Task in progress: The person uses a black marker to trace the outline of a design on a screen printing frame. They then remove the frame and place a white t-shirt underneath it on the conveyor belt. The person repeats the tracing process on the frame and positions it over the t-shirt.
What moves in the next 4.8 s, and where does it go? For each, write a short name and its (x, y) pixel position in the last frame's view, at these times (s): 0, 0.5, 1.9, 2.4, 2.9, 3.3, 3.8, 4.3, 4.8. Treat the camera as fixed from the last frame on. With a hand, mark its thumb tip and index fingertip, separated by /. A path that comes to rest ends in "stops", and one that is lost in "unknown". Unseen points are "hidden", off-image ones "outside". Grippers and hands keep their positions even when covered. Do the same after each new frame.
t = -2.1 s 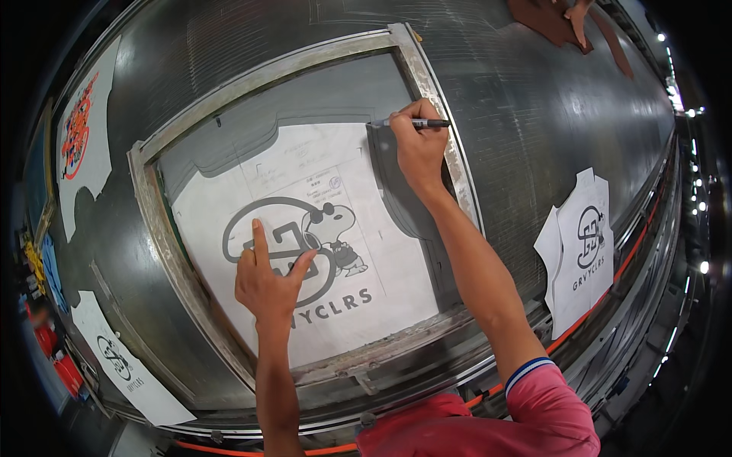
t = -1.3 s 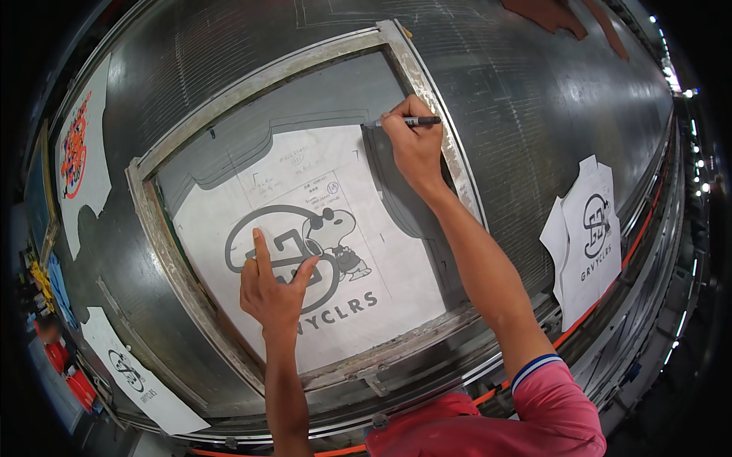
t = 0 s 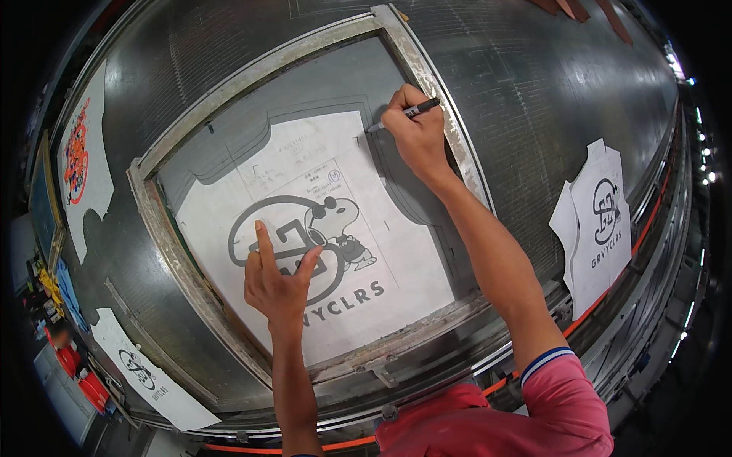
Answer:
black marker: (405, 114) (405, 119) (413, 152) (420, 166) (423, 174) (424, 178) (425, 183) (426, 187) (427, 191)
right hand: (388, 115)/(399, 121) (387, 118)/(397, 125) (396, 151)/(409, 156) (401, 169)/(417, 171) (406, 180)/(420, 180) (410, 187)/(424, 185) (412, 194)/(427, 189) (418, 202)/(433, 193) (418, 208)/(432, 199)

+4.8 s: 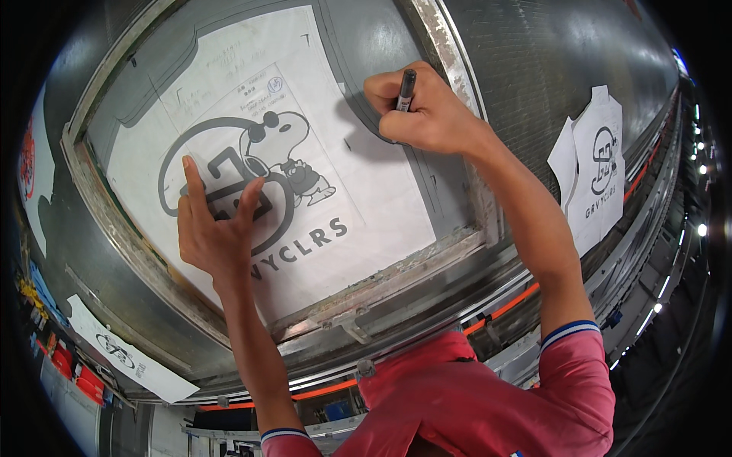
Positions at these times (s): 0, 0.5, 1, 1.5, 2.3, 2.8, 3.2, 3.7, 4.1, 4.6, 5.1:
black marker: (404, 102) (400, 102) (491, 152) (477, 132) (458, 150) (451, 149) (453, 149) (457, 155) (459, 161) (459, 167) (461, 174)
left hand: (255, 181)/(191, 158) (262, 179)/(191, 156) (256, 179)/(191, 156) (251, 172)/(190, 152) (242, 177)/(186, 158) stops
right hand: (391, 123)/(411, 112) (396, 126)/(415, 113) (489, 152)/(488, 145) (470, 137)/(475, 129) (452, 148)/(459, 154) (447, 148)/(450, 150) (447, 147)/(454, 151) (450, 154)/(460, 160) (452, 160)/(461, 165) (453, 168)/(461, 171) (457, 174)/(463, 176)

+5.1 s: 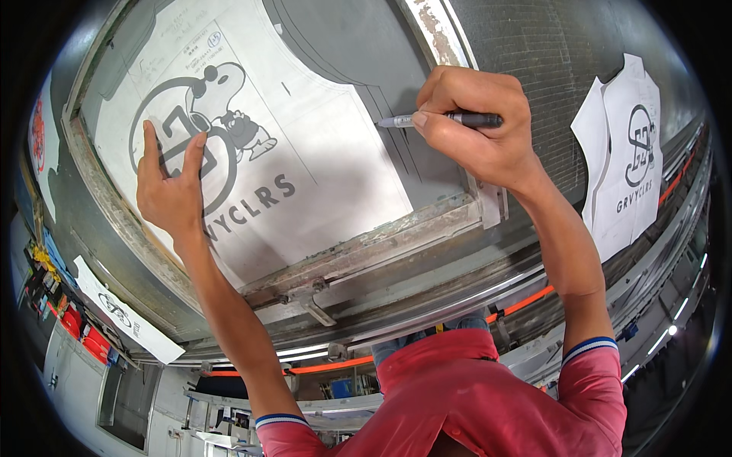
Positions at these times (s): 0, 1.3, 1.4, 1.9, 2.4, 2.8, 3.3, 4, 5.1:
black marker: (437, 120) (452, 167) (454, 171) (476, 143) (507, 91) (300, 0) (167, 71) (123, 94) (123, 106)
left hand: (202, 134)/(151, 123) (202, 133)/(150, 123) (202, 134)/(151, 124) (210, 138)/(152, 121) (227, 133)/(161, 121) (218, 125)/(170, 119) (196, 159)/(172, 142) (220, 225)/(183, 184) (212, 237)/(188, 195)
right hand: (431, 121)/(441, 124) (444, 169)/(454, 168) (446, 171)/(458, 171) (462, 144)/(454, 133) (495, 89)/(494, 91) outside/(284, 1) (153, 77)/(153, 75) (115, 95)/(121, 92) (117, 100)/(122, 105)

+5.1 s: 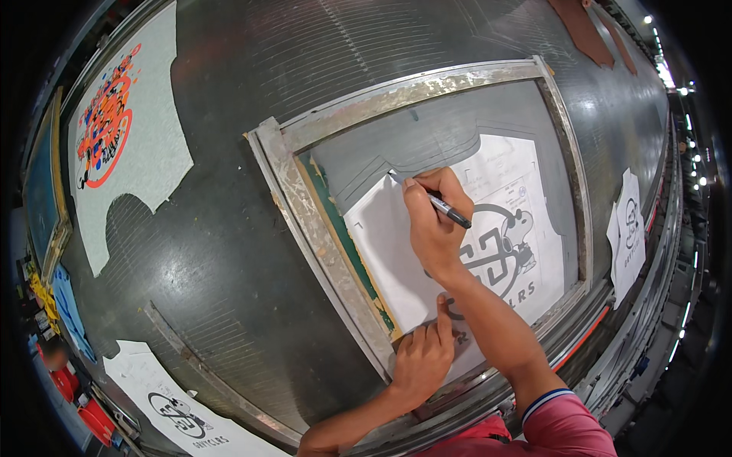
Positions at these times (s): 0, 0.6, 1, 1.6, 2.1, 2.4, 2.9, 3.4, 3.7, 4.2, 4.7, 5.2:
black marker: (430, 198) (422, 206) (417, 212) (409, 220) (399, 228) (407, 225) (536, 162) (511, 145) (510, 145) (510, 145) (510, 148) (509, 151)
right hand: (412, 184)/(418, 194) (403, 193)/(410, 200) (395, 200)/(404, 205) (384, 209)/(396, 212) (375, 221)/(386, 223) (381, 219)/(391, 217) (520, 155)/(520, 155) (497, 136)/(501, 145) (495, 136)/(500, 146) (494, 135)/(499, 145) (495, 142)/(500, 151) (495, 147)/(500, 153)

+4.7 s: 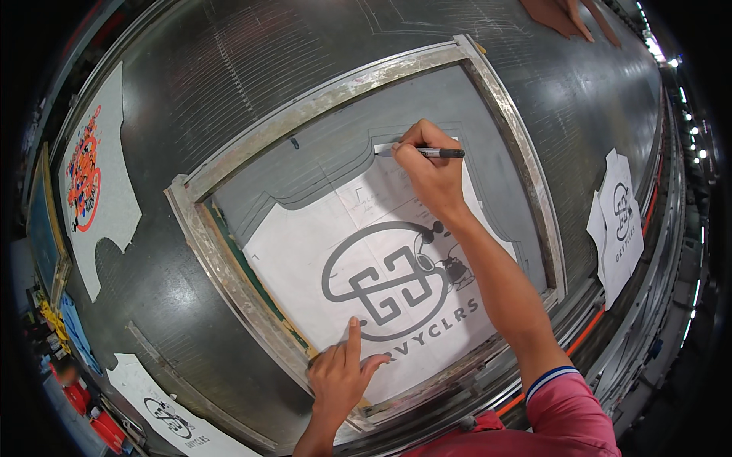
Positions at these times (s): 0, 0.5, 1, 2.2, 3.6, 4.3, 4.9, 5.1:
black marker: (420, 152) (419, 156) (417, 161) (410, 194) (383, 208) (387, 213) (445, 352) (448, 406)
left hand: (387, 358)/(353, 320) (386, 360)/(352, 321) (387, 361)/(353, 322) (387, 360)/(354, 320) (388, 361)/(355, 322) (389, 360)/(356, 321) (373, 342)/(348, 302) (357, 328)/(332, 296)
right hand: (399, 148)/(408, 157) (400, 154)/(408, 160) (398, 161)/(407, 165) (392, 179)/(396, 189) (363, 198)/(374, 205) (364, 206)/(371, 207) (425, 349)/(425, 341) (434, 409)/(430, 404)

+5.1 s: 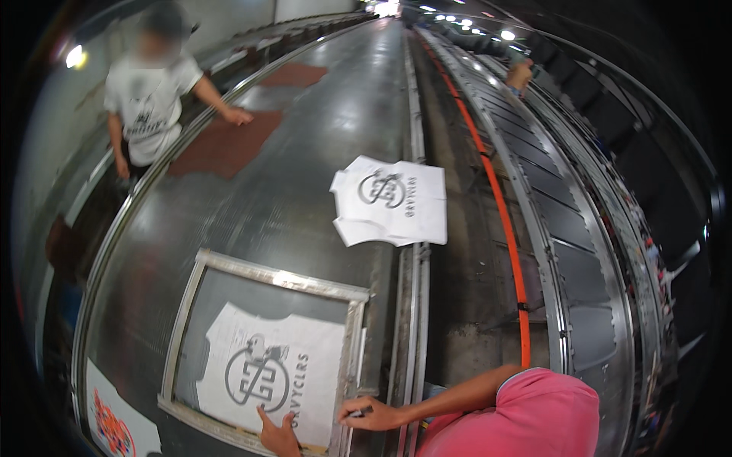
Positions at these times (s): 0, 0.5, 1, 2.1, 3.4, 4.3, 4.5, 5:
black marker: (356, 414) (464, 324) hidden (498, 356) (517, 352) (511, 355) hidden hidden
left hand: (290, 416)/(257, 408) (325, 399)/(304, 400) (439, 394)/(421, 378) (435, 425)/(424, 428) (447, 409)/(436, 414) (440, 418)/(430, 424) (434, 426)/(424, 432) (440, 410)/(434, 415)
right hand: (344, 421)/(340, 420) (456, 326)/(453, 325) (497, 362)/(496, 363) (494, 353)/(488, 353) (515, 348)/(509, 347) (508, 352)/(502, 352) (487, 374)/(482, 371) (469, 379)/(467, 379)

